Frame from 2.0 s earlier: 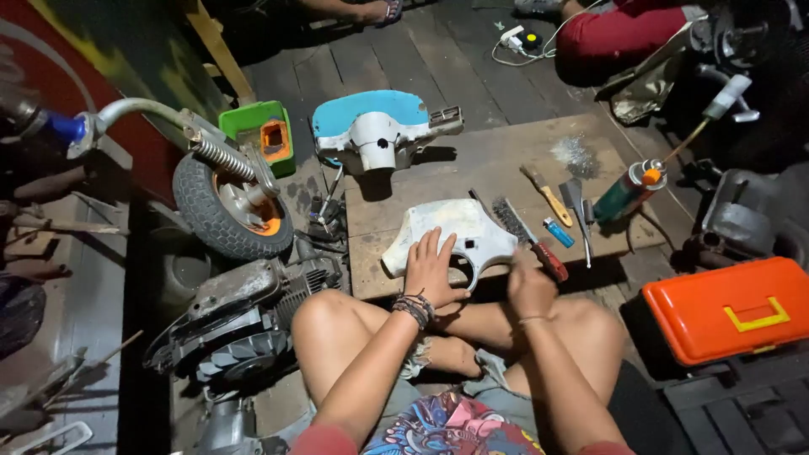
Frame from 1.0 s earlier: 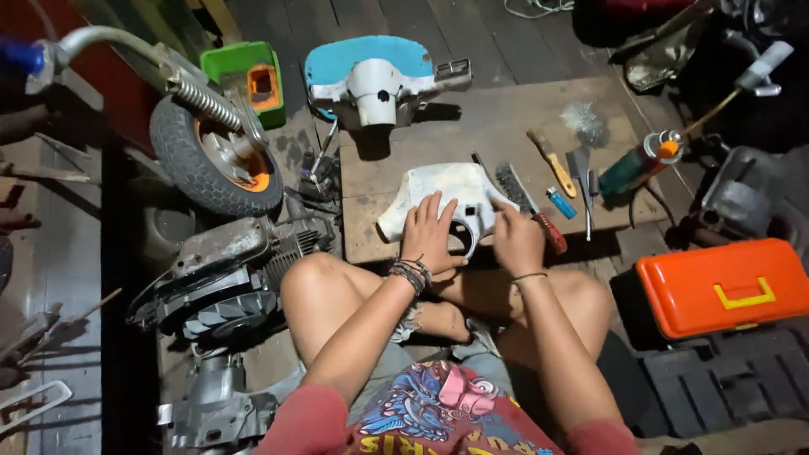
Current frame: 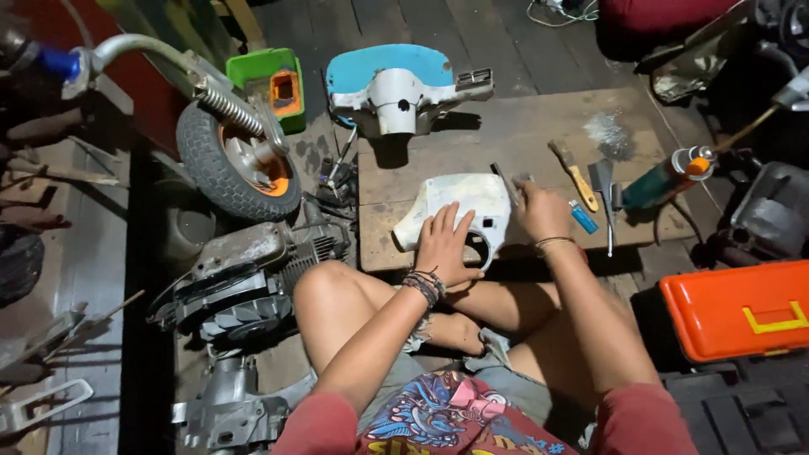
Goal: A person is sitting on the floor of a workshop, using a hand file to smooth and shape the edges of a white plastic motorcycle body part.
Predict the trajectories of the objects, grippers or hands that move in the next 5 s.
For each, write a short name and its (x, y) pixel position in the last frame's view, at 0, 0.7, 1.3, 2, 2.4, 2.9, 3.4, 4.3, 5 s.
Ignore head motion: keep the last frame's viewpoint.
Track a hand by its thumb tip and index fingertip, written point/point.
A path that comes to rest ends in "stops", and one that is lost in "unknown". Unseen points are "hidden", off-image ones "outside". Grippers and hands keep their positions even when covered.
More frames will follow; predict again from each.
small gray hand file: (518, 185) (477, 208) (419, 179) (405, 193) (414, 183) (437, 185) (426, 190) (407, 199) (422, 204)
left hand: (481, 273)/(471, 210) (480, 225)/(475, 213) (416, 192)/(418, 201) (395, 191)/(391, 205) (408, 179)/(402, 190) (430, 188)/(426, 193) (415, 186)/(409, 201) (394, 202)/(389, 214) (401, 210)/(396, 222)
right hand: (524, 199)/(520, 188) (489, 225)/(512, 193) (446, 209)/(470, 175) (444, 220)/(469, 177) (446, 217)/(471, 175) (447, 217)/(471, 175) (452, 220)/(477, 177) (454, 220)/(480, 179) (458, 227)/(480, 183)

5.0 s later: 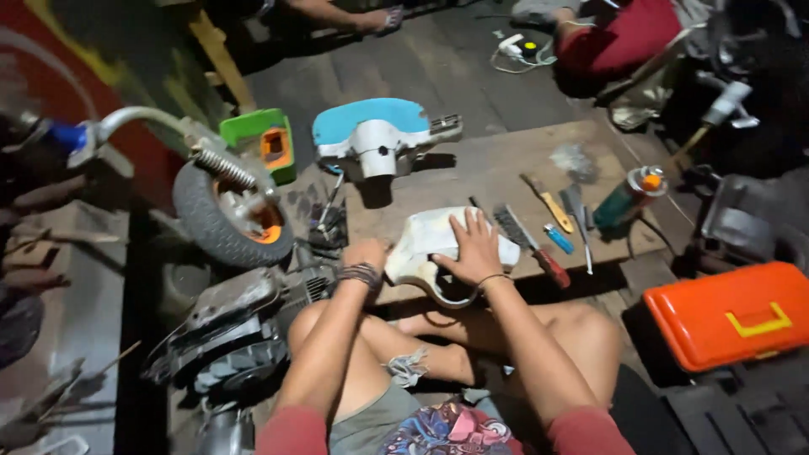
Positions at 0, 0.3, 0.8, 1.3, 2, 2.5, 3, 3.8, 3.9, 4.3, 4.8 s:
small gray hand file: (400, 239) (406, 240) (377, 251) (391, 246) (386, 245) (419, 226) (414, 219) (407, 209) (424, 197) (453, 218) (444, 219)
left hand: (379, 245)/(376, 257) (406, 246)/(393, 255) (366, 252)/(362, 263) (380, 247)/(377, 247) (377, 242)/(370, 254) (417, 229)/(407, 240) (387, 210)/(381, 222) (398, 215)/(398, 222) (419, 210)/(418, 212) (438, 239)/(440, 243) (435, 245)/(417, 223)
right hand: (433, 258)/(451, 217) (434, 252)/(454, 214) (430, 254)/(450, 215) (428, 255)/(449, 216) (427, 253)/(448, 216) (429, 253)/(452, 216) (430, 257)/(451, 216) (429, 255)/(461, 209) (433, 251)/(456, 215) (448, 231)/(448, 230) (450, 220)/(457, 216)

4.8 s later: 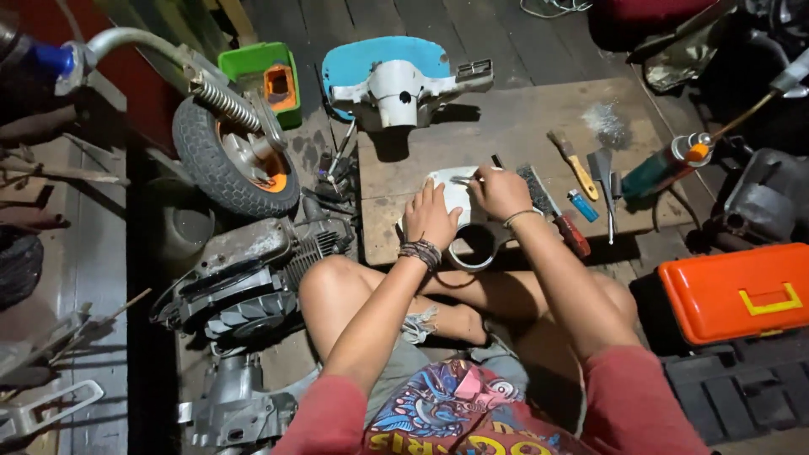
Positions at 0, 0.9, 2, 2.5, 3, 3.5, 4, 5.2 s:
small gray hand file: (468, 181) (503, 167) (523, 195) (501, 205) (507, 209) (503, 208) (503, 208) (517, 200)
left hand: (460, 208)/(441, 185) (458, 209)/(447, 193) (458, 216)/(444, 193) (453, 219)/(441, 195) (459, 225)/(443, 195) (461, 225)/(445, 193) (463, 222)/(445, 194) (450, 225)/(436, 204)
right hand: (475, 182)/(481, 178) (509, 176)/(508, 168) (524, 208)/(529, 204) (508, 225)/(505, 208) (510, 226)/(510, 211) (506, 224)/(506, 209) (507, 223)/(508, 203) (514, 212)/(521, 218)

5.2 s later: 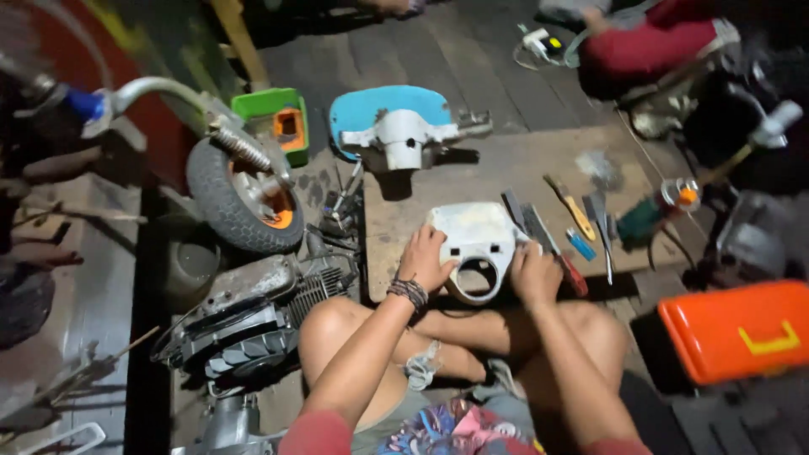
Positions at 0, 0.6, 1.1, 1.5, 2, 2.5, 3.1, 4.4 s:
small gray hand file: (521, 240) (474, 261) (486, 264) (483, 263) (526, 239) (470, 263) (537, 254) (530, 241)
left hand: (456, 264)/(443, 243) (457, 267)/(442, 245) (457, 272)/(444, 246) (454, 277)/(442, 247) (453, 276)/(441, 246) (451, 276)/(439, 248) (451, 277)/(440, 247) (481, 242)/(470, 230)
right hand: (518, 252)/(525, 258) (487, 282)/(477, 266) (491, 279)/(483, 261) (495, 277)/(483, 256) (528, 252)/(526, 241) (477, 280)/(468, 264) (536, 263)/(538, 252) (529, 253)/(525, 246)

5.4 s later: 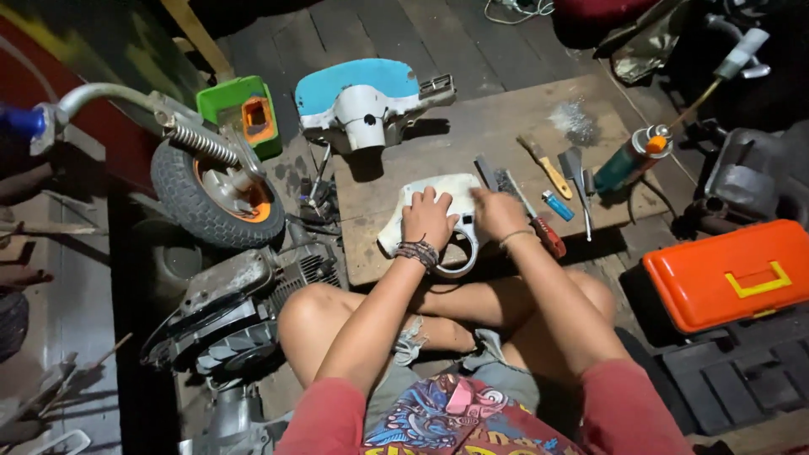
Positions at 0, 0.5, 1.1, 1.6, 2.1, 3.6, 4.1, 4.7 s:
small gray hand file: (474, 192) (479, 179) (481, 167) (441, 179) hidden (472, 211) (479, 211) (470, 212)
left hand: (456, 217)/(444, 206) (456, 216)/(445, 205) (447, 221)/(431, 201) (441, 219)/(426, 205) (441, 217)/(426, 202) (438, 228)/(427, 205) (429, 231)/(431, 209) (430, 235)/(427, 210)
right hand: (479, 206)/(473, 194) (479, 188)/(477, 181) (481, 183)/(483, 180) (449, 190)/(446, 178) (463, 183)/(465, 184) (480, 228)/(474, 214) (487, 230)/(481, 214) (479, 226)/(473, 216)

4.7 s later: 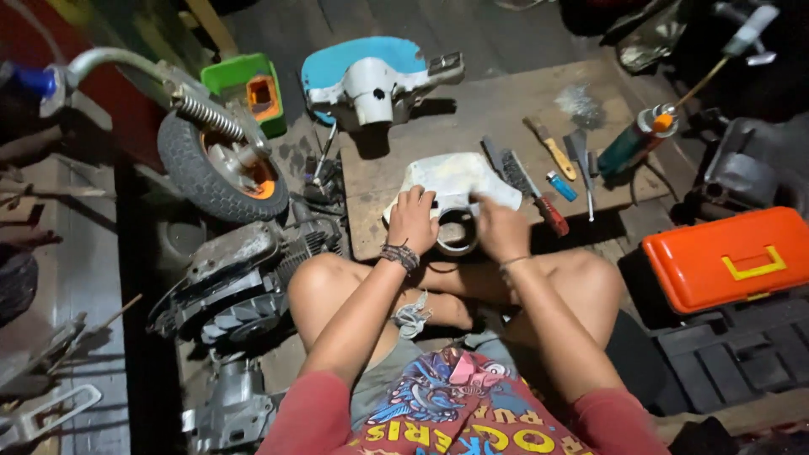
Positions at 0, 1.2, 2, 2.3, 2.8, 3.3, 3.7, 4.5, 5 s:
small gray hand file: (474, 198) (451, 213) (463, 207) (463, 201) (444, 210) (442, 205) (487, 199) (478, 201) (497, 193)
left hand: (434, 221)/(432, 196) (434, 223)/(431, 199) (435, 221)/(433, 197) (435, 220)/(432, 196) (437, 222)/(433, 197) (434, 220)/(425, 178) stops
right hand: (483, 213)/(477, 203) (467, 237)/(454, 214) (463, 231)/(466, 208) (465, 221)/(462, 203) (453, 233)/(445, 214) (445, 228)/(441, 208) (492, 217)/(488, 198) (488, 226)/(482, 204) (499, 205)/(497, 193)

